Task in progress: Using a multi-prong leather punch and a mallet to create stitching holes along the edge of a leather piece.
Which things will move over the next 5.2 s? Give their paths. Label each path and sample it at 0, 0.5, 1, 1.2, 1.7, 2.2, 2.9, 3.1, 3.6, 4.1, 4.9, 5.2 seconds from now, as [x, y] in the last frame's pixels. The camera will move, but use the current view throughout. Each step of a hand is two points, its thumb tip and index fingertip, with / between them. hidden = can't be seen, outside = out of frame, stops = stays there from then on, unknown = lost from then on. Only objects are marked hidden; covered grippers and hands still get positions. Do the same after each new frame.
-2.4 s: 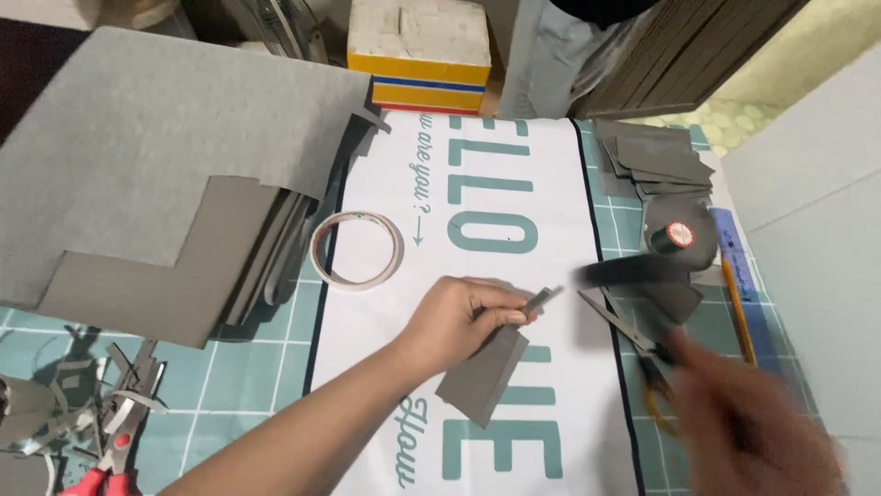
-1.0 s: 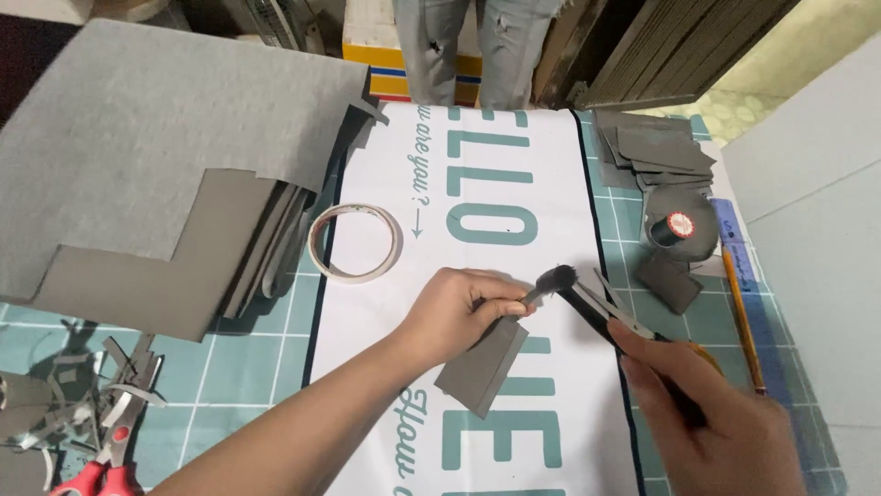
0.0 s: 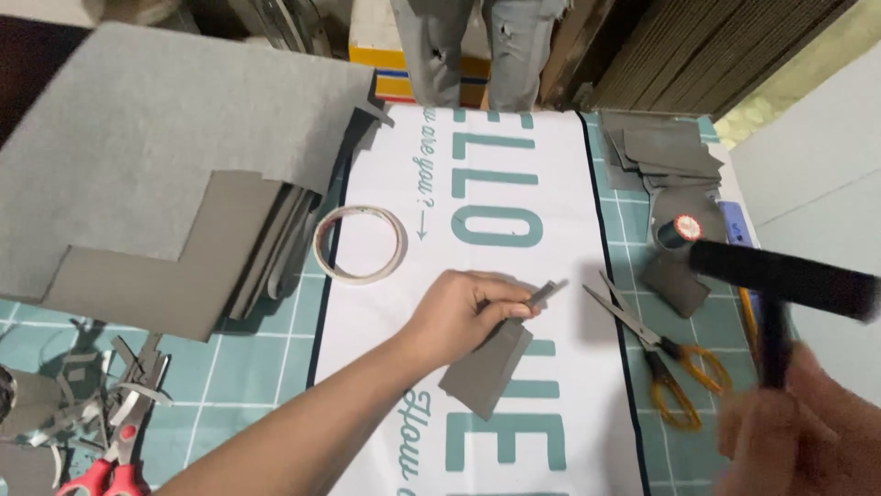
black hammer: [774, 324] [687, 298] [628, 302] [602, 302] [717, 295] [616, 307] [605, 315] [790, 326] [737, 293] [657, 296] [619, 306] [653, 243]
right hand: [719, 380]/[691, 385] [693, 381]/[686, 340] [684, 378]/[664, 335] [670, 370]/[655, 330] [714, 374]/[687, 350] [667, 370]/[650, 330] [681, 378]/[665, 330] [734, 360]/[737, 395] [715, 374]/[711, 336] [694, 371]/[668, 353] [663, 372]/[629, 336] [549, 323]/[598, 313]

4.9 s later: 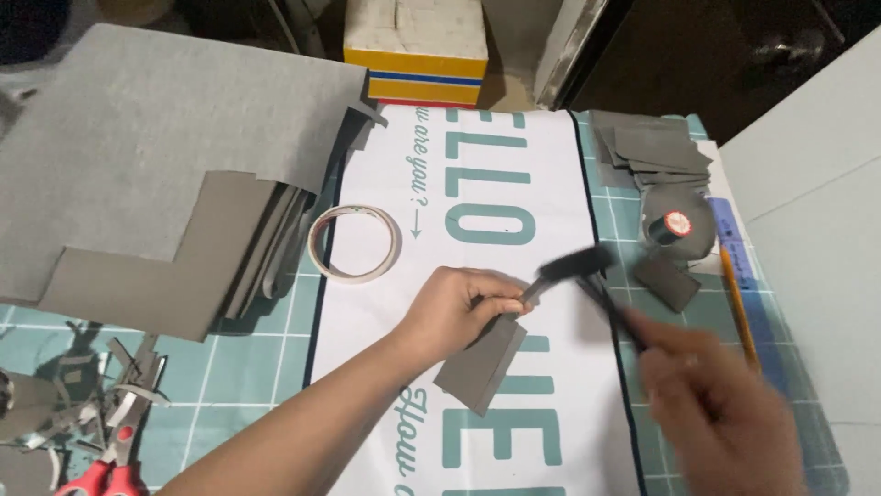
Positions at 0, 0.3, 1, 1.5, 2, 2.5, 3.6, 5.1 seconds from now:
black hammer: [603, 296] [634, 234] [597, 215] [621, 214] [601, 226] stops
metal multi-prong leather punch: [531, 291] [530, 290] [537, 276] [554, 264] [544, 275] stops
left hand: [519, 300]/[529, 302] [520, 303]/[528, 300] [495, 334]/[492, 291] [495, 332]/[495, 290] [498, 332]/[491, 310] [498, 332]/[492, 311] [497, 332]/[492, 313] [498, 333]/[486, 316]
right hand: [645, 360]/[614, 325] [535, 315]/[583, 304] [523, 289]/[571, 285] [548, 274]/[589, 261] [534, 286]/[579, 272] stops

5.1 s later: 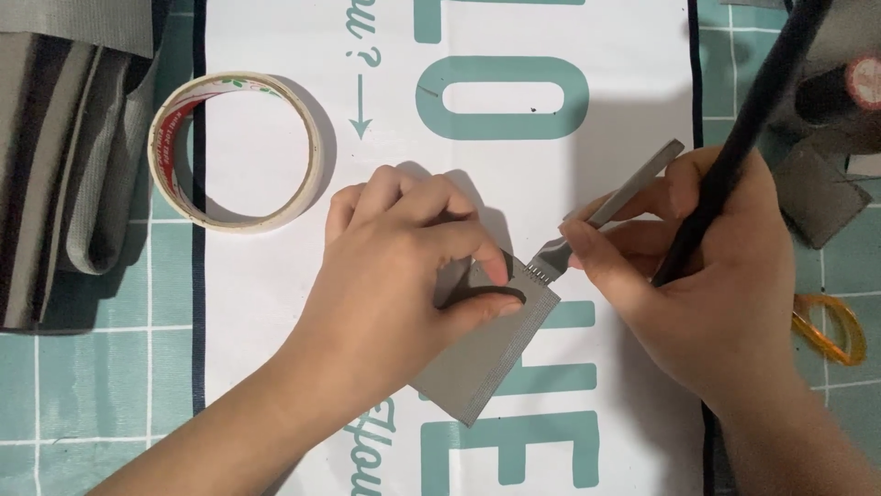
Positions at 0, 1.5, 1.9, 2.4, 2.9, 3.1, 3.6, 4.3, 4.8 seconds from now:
black hammer: [750, 121] [743, 123] [742, 128] [746, 128] [749, 130] [750, 130] [765, 129] [760, 131] [783, 143]
metal multi-prong leather punch: [604, 211] [603, 209] [603, 209] [606, 210] [608, 211] [608, 211] [612, 212] [611, 216] [613, 226]
right hand: [578, 234]/[672, 211] [576, 231]/[671, 211] [576, 234]/[669, 215] [577, 236]/[670, 215] [579, 234]/[674, 215] [579, 235]/[675, 215] [583, 237]/[682, 212] [583, 244]/[678, 218] [571, 249]/[684, 229]

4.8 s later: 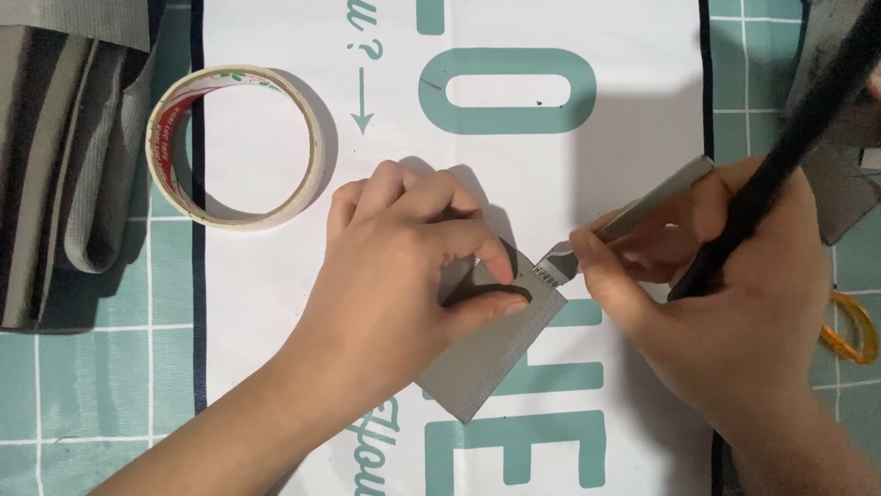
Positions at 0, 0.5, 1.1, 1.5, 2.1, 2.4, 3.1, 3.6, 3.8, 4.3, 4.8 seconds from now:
black hammer: [801, 135] [802, 136] [799, 136] [791, 127] [813, 116] [801, 139] [652, 223] [760, 265] [811, 298] [772, 283] [765, 281]
metal multi-prong leather punch: [621, 222] [622, 222] [621, 228] [618, 224] [613, 242] [611, 247] [618, 275] [619, 272] [625, 271] [623, 283] [620, 277]
small grey rectangular leather piece: [486, 342] [486, 340] [486, 338] [487, 339] [485, 337] [482, 337] [486, 402] [489, 387] stops
left hand: [523, 308]/[501, 281] [524, 308]/[502, 278] [524, 308]/[503, 278] [524, 309]/[503, 280] [524, 307]/[504, 278] [523, 308]/[503, 279] [614, 310]/[633, 279] [599, 297]/[605, 298] [599, 293]/[605, 308] [608, 312]/[622, 312] [603, 302]/[616, 307]
right hand: [577, 245]/[696, 225] [577, 249]/[696, 229] [575, 251]/[696, 236] [576, 245]/[695, 233] [566, 257]/[686, 255] [566, 263]/[679, 268] [571, 282]/[628, 274] outside/[815, 336] outside outside outside/[873, 326]

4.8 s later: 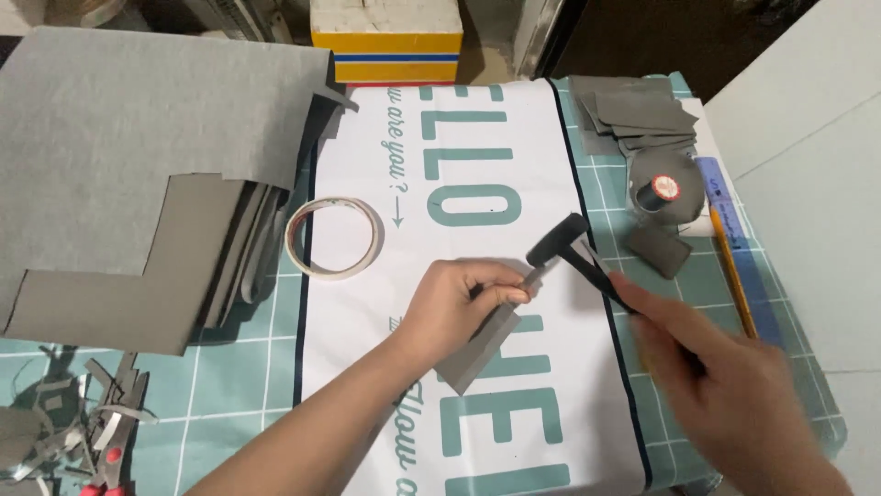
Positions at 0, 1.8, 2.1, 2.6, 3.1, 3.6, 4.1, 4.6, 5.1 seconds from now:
black hammer: [589, 271] [585, 284] [606, 294] [630, 295] [578, 310] [652, 261] [602, 300] [715, 278] [602, 279]
right hand: [656, 338]/[630, 283] [664, 341]/[652, 332] [674, 354]/[659, 306] [696, 349]/[680, 338] [643, 361]/[619, 318] [693, 337]/[667, 294] [645, 351]/[636, 300] [693, 340]/[685, 297] [646, 342]/[636, 297]

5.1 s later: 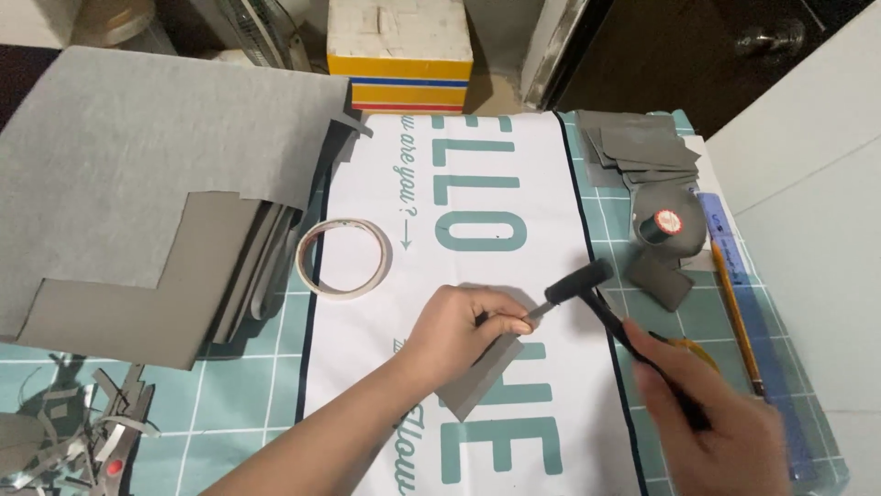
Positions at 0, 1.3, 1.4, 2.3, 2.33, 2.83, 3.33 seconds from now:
black hammer: [608, 317] [800, 356] [588, 334] [644, 295] [642, 292] [599, 251] [749, 260]
metal multi-prong leather punch: [537, 313] [537, 311] [536, 309] [538, 310] [539, 312] [530, 322] [589, 307]
small grey rectangular leather piece: [478, 375] [478, 375] [478, 375] [478, 375] [478, 375] [474, 365] [475, 355]
left hand: [533, 329]/[534, 331] [530, 324]/[532, 327] [531, 324]/[531, 327] [530, 328]/[533, 329] [530, 329]/[534, 329] [480, 322]/[466, 303] [476, 329]/[475, 313]
right hand: [652, 382]/[641, 336] [745, 396]/[740, 422] [654, 396]/[651, 375] [672, 367]/[669, 342] [659, 360]/[655, 342] [526, 306]/[568, 317] [605, 295]/[660, 304]

